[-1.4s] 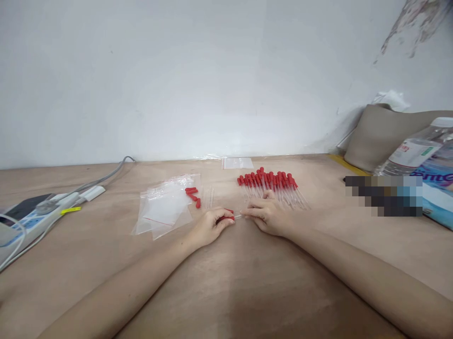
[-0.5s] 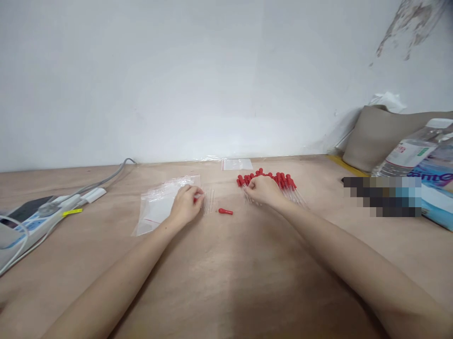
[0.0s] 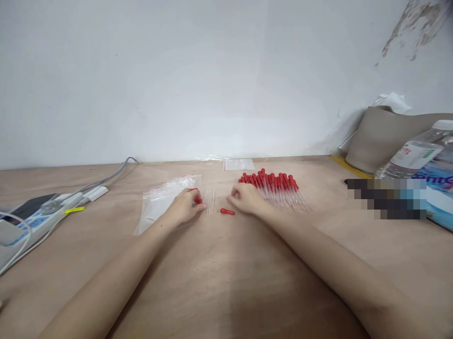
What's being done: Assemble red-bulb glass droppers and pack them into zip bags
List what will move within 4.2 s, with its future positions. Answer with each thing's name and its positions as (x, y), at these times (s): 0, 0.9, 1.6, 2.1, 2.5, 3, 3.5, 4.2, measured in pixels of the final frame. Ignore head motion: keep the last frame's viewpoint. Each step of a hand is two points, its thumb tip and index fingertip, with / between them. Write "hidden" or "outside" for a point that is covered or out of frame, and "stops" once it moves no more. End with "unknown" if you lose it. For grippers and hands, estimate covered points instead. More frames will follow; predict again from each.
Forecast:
red rubber bulb: (227, 212) (255, 197) (247, 205) (247, 208) (248, 209) (248, 213) (246, 213) (255, 169)
glass dropper tube: hidden (218, 196) (230, 204) (234, 208) (235, 210) (235, 213) (236, 213) (256, 183)
left hand: (205, 205)/(200, 202) (221, 195)/(215, 198) (220, 208)/(226, 206) (219, 211)/(230, 207) (215, 212)/(233, 208) (220, 215)/(233, 211) (222, 216)/(235, 211) (198, 197)/(195, 199)
right hand: (230, 196)/(235, 196) (256, 200)/(253, 196) (247, 208)/(242, 205) (244, 212)/(241, 210) (245, 212)/(242, 211) (244, 216)/(241, 216) (241, 215)/(239, 215) (250, 173)/(254, 167)

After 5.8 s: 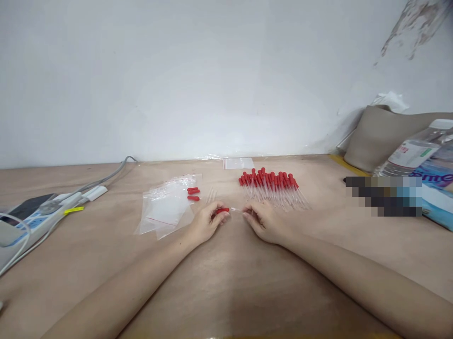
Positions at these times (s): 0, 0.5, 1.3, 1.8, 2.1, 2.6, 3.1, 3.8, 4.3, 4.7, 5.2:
red rubber bulb: (223, 210) (225, 218) (224, 215) (233, 180) stops
red rubber bulb: (193, 199) (193, 199) (193, 199) (193, 197) (193, 198) (206, 202) (223, 207) (227, 213) (227, 218) (228, 217) (239, 181)
glass dropper tube: (239, 210) (237, 217) (235, 215) (236, 191) (236, 191) (236, 191) (237, 192) (237, 192) (237, 192) (237, 192) hidden
glass dropper tube: hidden hidden hidden hidden hidden (213, 197) (242, 201) (239, 213) (239, 217) (239, 217) (242, 191)
left hand: (227, 212)/(227, 212) (229, 219)/(231, 220) (228, 218)/(230, 216) (196, 196)/(196, 194) (198, 198)/(198, 198) (203, 194)/(204, 189) (227, 210)/(226, 205) (230, 214)/(232, 216) (233, 220)/(235, 219) (234, 221)/(236, 218) (193, 190)/(197, 187)
right hand: (247, 214)/(244, 215) (246, 216)/(242, 219) (239, 217)/(243, 226) (237, 187)/(239, 189) (231, 188)/(235, 190) (213, 200)/(217, 198) (251, 206)/(245, 205) (245, 214)/(239, 216) (245, 216)/(240, 221) (242, 217)/(243, 226) (239, 185)/(242, 191)

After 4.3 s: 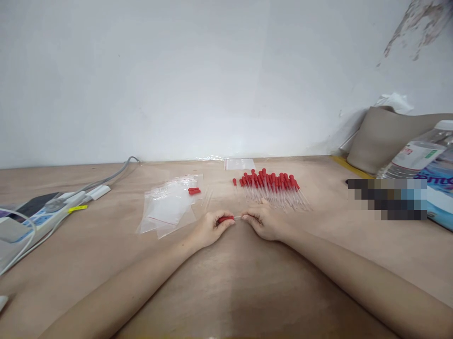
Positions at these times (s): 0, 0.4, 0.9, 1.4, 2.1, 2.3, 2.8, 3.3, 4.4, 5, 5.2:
red rubber bulb: (226, 218) (228, 218) (240, 182) (239, 181) (239, 181) (239, 181) (239, 181) (239, 181) hidden hidden hidden
red rubber bulb: (195, 192) (195, 192) (197, 191) (206, 197) (210, 195) (221, 200) (229, 212) (233, 223) (255, 178) hidden hidden
red rubber bulb: (193, 189) (193, 189) (193, 189) (193, 189) (193, 189) (193, 189) (193, 189) (193, 189) (207, 198) stops
glass dropper tube: (239, 218) (239, 218) (243, 192) hidden hidden hidden hidden hidden hidden hidden hidden
glass dropper tube: hidden hidden hidden (215, 201) (244, 199) (246, 205) (243, 211) (245, 222) (258, 191) hidden hidden
left hand: (234, 221)/(235, 220) (234, 222)/(236, 218) (194, 191)/(198, 188) (212, 199)/(213, 197) (207, 198)/(211, 195) (220, 204)/(225, 198) (233, 216)/(234, 213) (236, 223)/(241, 225) (208, 199)/(210, 195) stops
right hand: (245, 217)/(240, 222) (243, 218)/(243, 227) (240, 186)/(243, 192) (219, 195)/(225, 197) (248, 204)/(245, 202) (254, 210)/(249, 207) (251, 215)/(247, 213) (252, 220)/(245, 222) (254, 183)/(258, 191) (223, 193)/(233, 194) (220, 200)/(227, 201)

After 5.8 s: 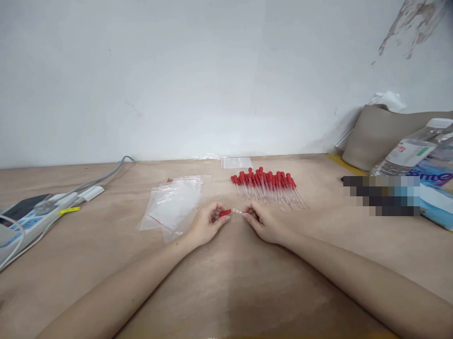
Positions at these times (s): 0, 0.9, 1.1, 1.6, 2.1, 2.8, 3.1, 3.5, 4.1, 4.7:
red rubber bulb: (224, 213) (224, 220) (225, 221) (225, 217) (244, 173) hidden hidden hidden hidden hidden
glass dropper tube: (240, 213) (238, 220) (236, 221) (235, 220) (247, 189) hidden hidden hidden hidden hidden
clear zip bag: (177, 226) (177, 226) (177, 226) (177, 226) (180, 218) (231, 226) (230, 227) (231, 230) stops
red-bulb glass dropper: hidden hidden hidden hidden hidden hidden hidden (252, 174) (271, 204) (248, 223)
left hand: (229, 217)/(228, 213) (231, 223)/(232, 220) (232, 225)/(233, 221) (228, 220)/(230, 212) (196, 208)/(188, 209) (232, 244)/(243, 233) (234, 254)/(249, 241) (234, 257)/(249, 243) (228, 237)/(234, 223) (232, 244)/(235, 219)
right hand: (246, 215)/(245, 217) (244, 218)/(241, 222) (239, 219)/(239, 224) (238, 216)/(241, 222) (247, 178)/(248, 179) (257, 192)/(257, 193) (249, 171)/(252, 173) (251, 165)/(254, 166) (281, 190)/(285, 191) (263, 223)/(263, 218)

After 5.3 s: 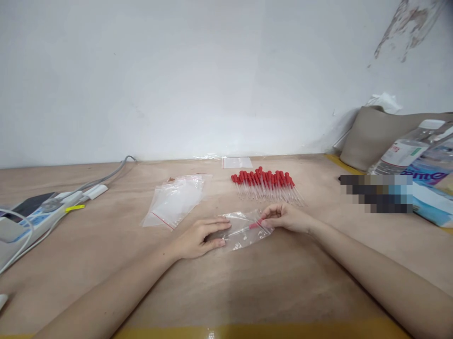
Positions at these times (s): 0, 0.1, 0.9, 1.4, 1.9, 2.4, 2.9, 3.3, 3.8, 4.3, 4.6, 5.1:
red-bulb glass dropper: hidden hidden (262, 174) (279, 203) (245, 232) stops
red-bulb glass dropper: hidden hidden hidden hidden hidden (266, 178) (283, 185) (257, 219) (242, 227) stops
red-bulb glass dropper: hidden hidden hidden hidden hidden hidden hidden hidden (279, 181) (277, 182) (276, 202) (245, 223)
right hand: (265, 225)/(263, 223) (263, 228)/(262, 231) (258, 169)/(260, 170) (286, 188)/(291, 192) (263, 227)/(258, 231) (257, 170)/(260, 169) (285, 169)/(285, 174) (267, 213)/(267, 213) (273, 179)/(271, 178) (278, 165)/(280, 166) (286, 189)/(290, 194) (263, 208)/(260, 211)

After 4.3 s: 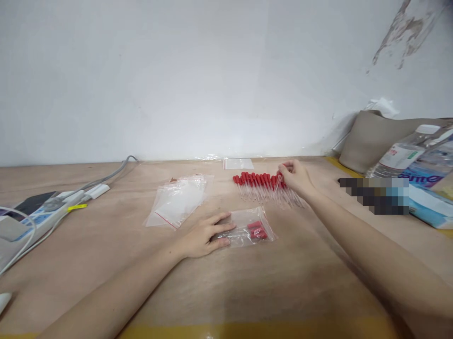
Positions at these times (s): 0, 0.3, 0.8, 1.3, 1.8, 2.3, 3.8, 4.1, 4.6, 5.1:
clear zip bag: (245, 227) (245, 227) (244, 227) (244, 226) (244, 226) (245, 228) (245, 225) (246, 226) (247, 224) (236, 181)
red-bulb glass dropper: (278, 183) (278, 203) (247, 223) (245, 223) (245, 223) hidden hidden hidden hidden hidden
red-bulb glass dropper: hidden hidden hidden (281, 179) (280, 200) (248, 218) hidden hidden hidden hidden
right hand: (280, 166)/(281, 168) (288, 190)/(291, 195) (264, 209)/(261, 212) (275, 171)/(276, 171) (287, 187)/(293, 191) (258, 211)/(259, 207) (262, 216)/(256, 215) (263, 216)/(256, 218) (257, 210)/(263, 214) (244, 179)/(248, 180)

